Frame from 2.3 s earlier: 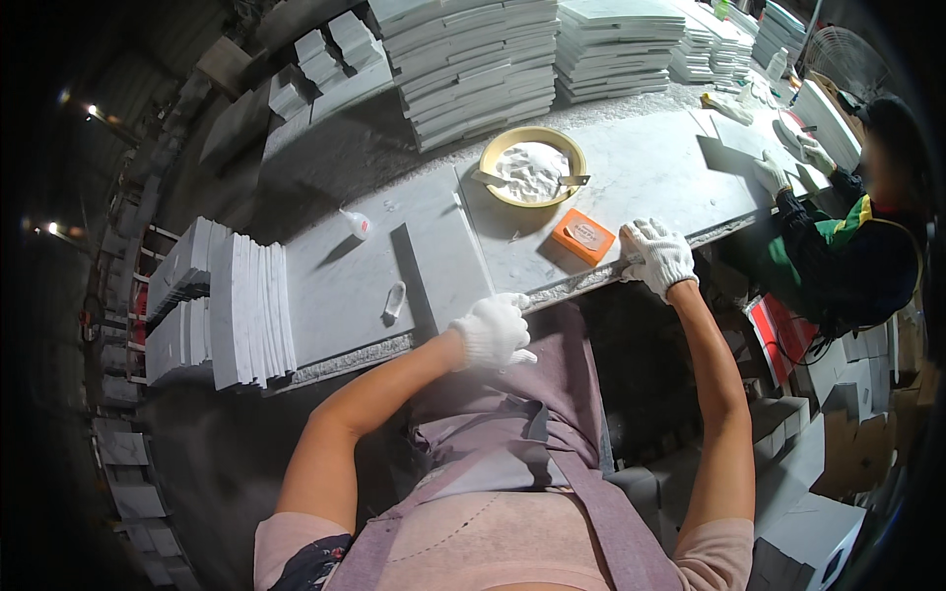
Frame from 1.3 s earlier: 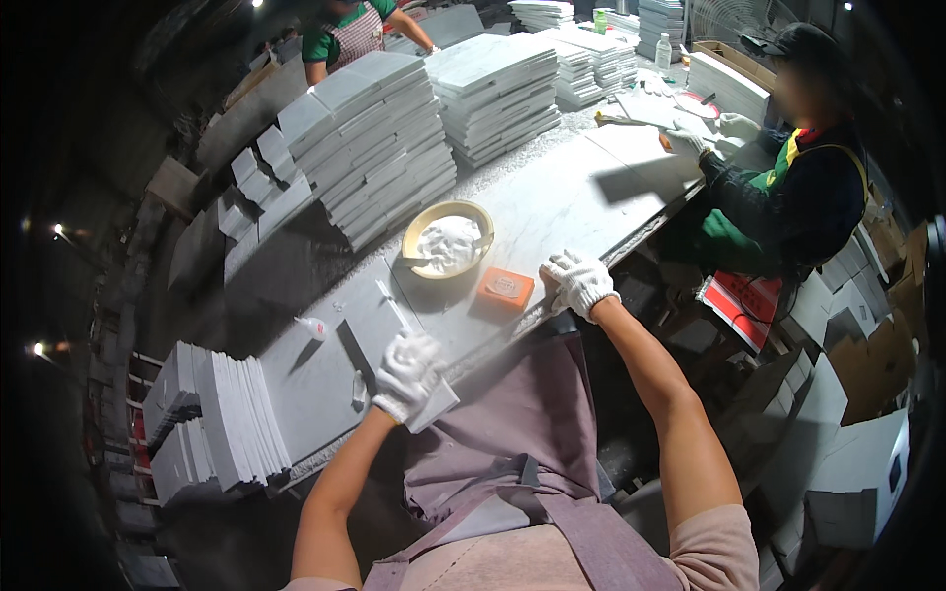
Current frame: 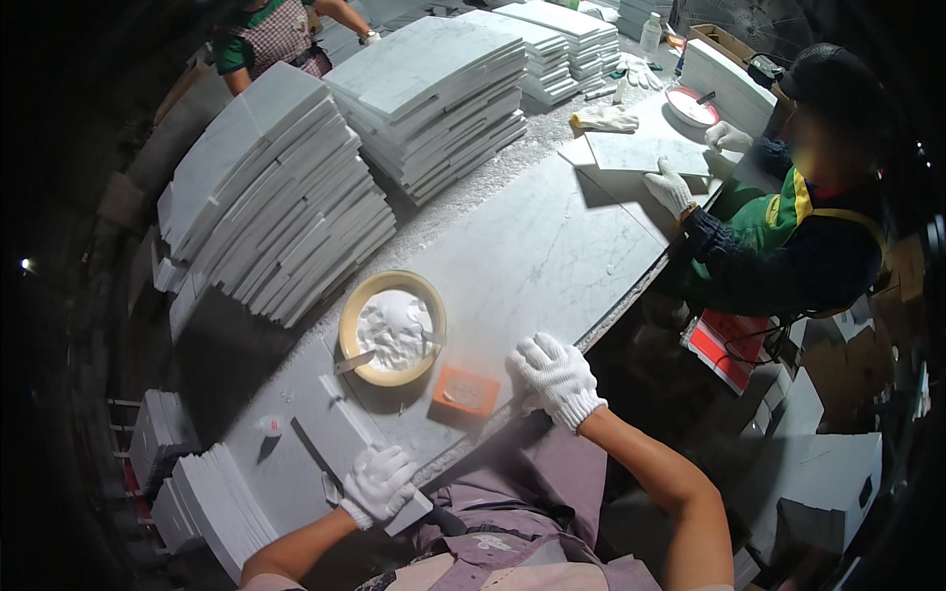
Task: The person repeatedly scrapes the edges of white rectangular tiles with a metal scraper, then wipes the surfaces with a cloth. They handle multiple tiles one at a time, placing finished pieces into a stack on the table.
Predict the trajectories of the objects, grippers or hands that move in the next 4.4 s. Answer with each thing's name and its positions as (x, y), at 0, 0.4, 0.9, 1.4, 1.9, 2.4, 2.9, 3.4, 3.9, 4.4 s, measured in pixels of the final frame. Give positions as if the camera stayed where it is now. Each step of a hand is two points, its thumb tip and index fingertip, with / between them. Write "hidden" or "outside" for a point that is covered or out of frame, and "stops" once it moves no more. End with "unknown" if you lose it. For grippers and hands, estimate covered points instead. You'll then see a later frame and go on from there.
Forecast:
white marker pen: hidden (603, 93) (603, 93) (603, 93) (603, 93) (603, 93) (608, 94) (565, 62) (562, 168) (542, 246)
left hand: (413, 490)/(412, 468) (416, 494)/(414, 473) (416, 491)/(414, 471) (417, 492)/(414, 474) (420, 488)/(414, 479) (477, 452)/(474, 452) (536, 340)/(530, 328) (565, 215)/(544, 186) (570, 197)/(560, 203) (556, 267)/(536, 284)
right hand: (529, 399)/(516, 358) (549, 359)/(532, 344) (602, 412)/(607, 428) (555, 289)/(548, 282) (562, 118)/(561, 109) (588, 109)/(586, 107) (582, 111)/(580, 108) (563, 81)/(558, 76) (587, 36)/(583, 33) (625, 74)/(624, 66)

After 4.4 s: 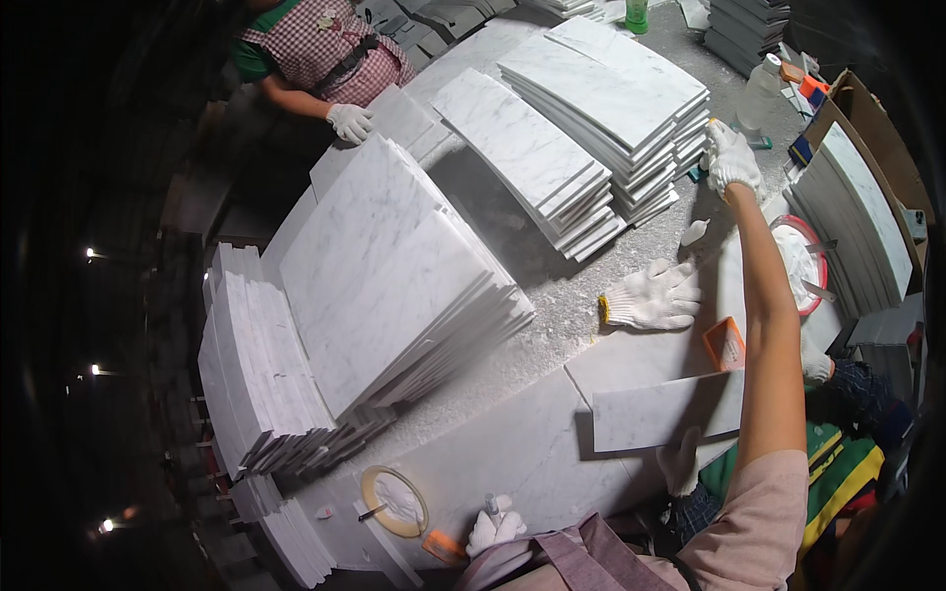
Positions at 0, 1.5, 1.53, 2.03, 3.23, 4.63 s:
white marker pen: (500, 505) hidden hidden (434, 545) (495, 545) (495, 497)
white knit glove with yellow cuff: (718, 145) (444, 408) stops
left hand: (515, 512)/(506, 500) (470, 559)/(473, 548) (467, 560)/(470, 545) (445, 546)/(449, 532) (409, 547)/(386, 534) (411, 558)/(395, 543)
right hand: (715, 149)/(714, 128) (496, 549)/(486, 518) (493, 560)/(485, 525) (463, 560)/(466, 540) (508, 548)/(513, 531) (511, 511)/(494, 503)

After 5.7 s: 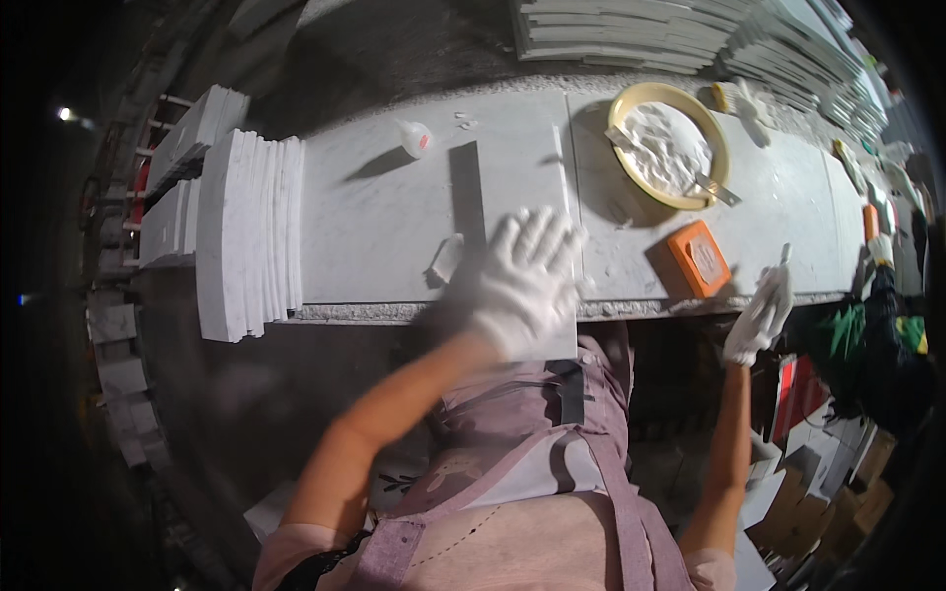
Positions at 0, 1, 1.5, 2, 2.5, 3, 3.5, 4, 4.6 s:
white marker pen: (783, 262) (615, 256) (591, 234) stops
flat metal scraper blade: (717, 189) (717, 189) (717, 189) (717, 189) (691, 191) (654, 174) (656, 176) (563, 198) (532, 179)
left hand: (581, 287)/(572, 227) (526, 382)/(528, 365) (515, 311)/(513, 285) (529, 228)/(524, 191) (532, 317)/(536, 289) stops
right hand: (770, 284)/(782, 271) (620, 289)/(622, 264) (623, 258)/(613, 226) (737, 213)/(751, 188) (716, 208)/(713, 190) (676, 182)/(672, 175) (678, 187)/(675, 178) (592, 208)/(589, 197) (560, 195)/(563, 174)

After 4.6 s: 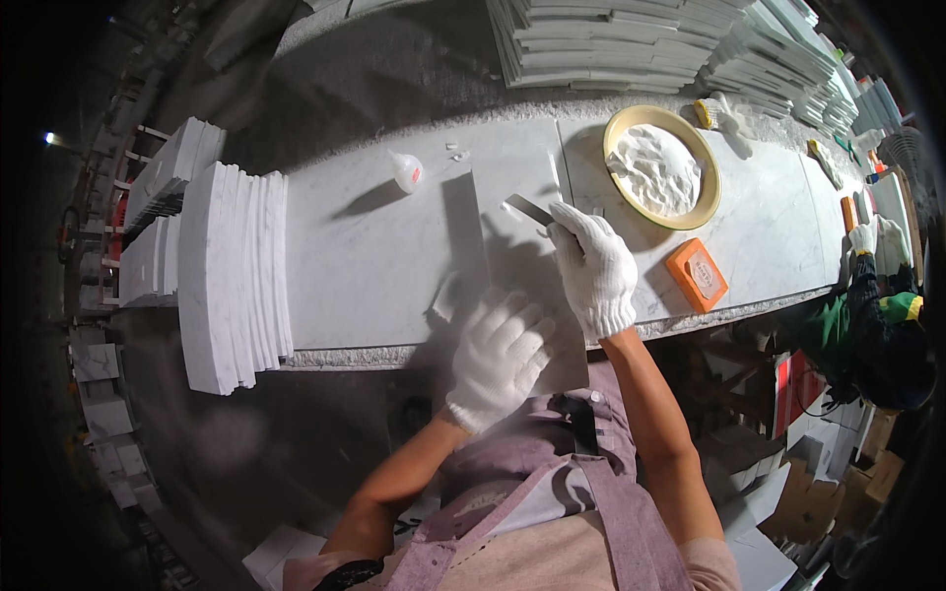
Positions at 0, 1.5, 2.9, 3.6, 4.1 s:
flat metal scraper blade: (532, 210) (554, 241) (501, 204) (520, 228) (502, 284)
small plastic glue bottle with red label: (406, 171) (389, 222) (395, 266) (390, 256) (445, 217)
left hand: (544, 348)/(547, 325) (407, 228)/(388, 225) (417, 272)/(391, 259) (408, 264)/(389, 253) (435, 235)/(439, 194)
right hand: (561, 224)/(562, 203) (572, 266)/(565, 229) (536, 236)/(516, 209) (553, 258)/(529, 232) (518, 330)/(510, 285)

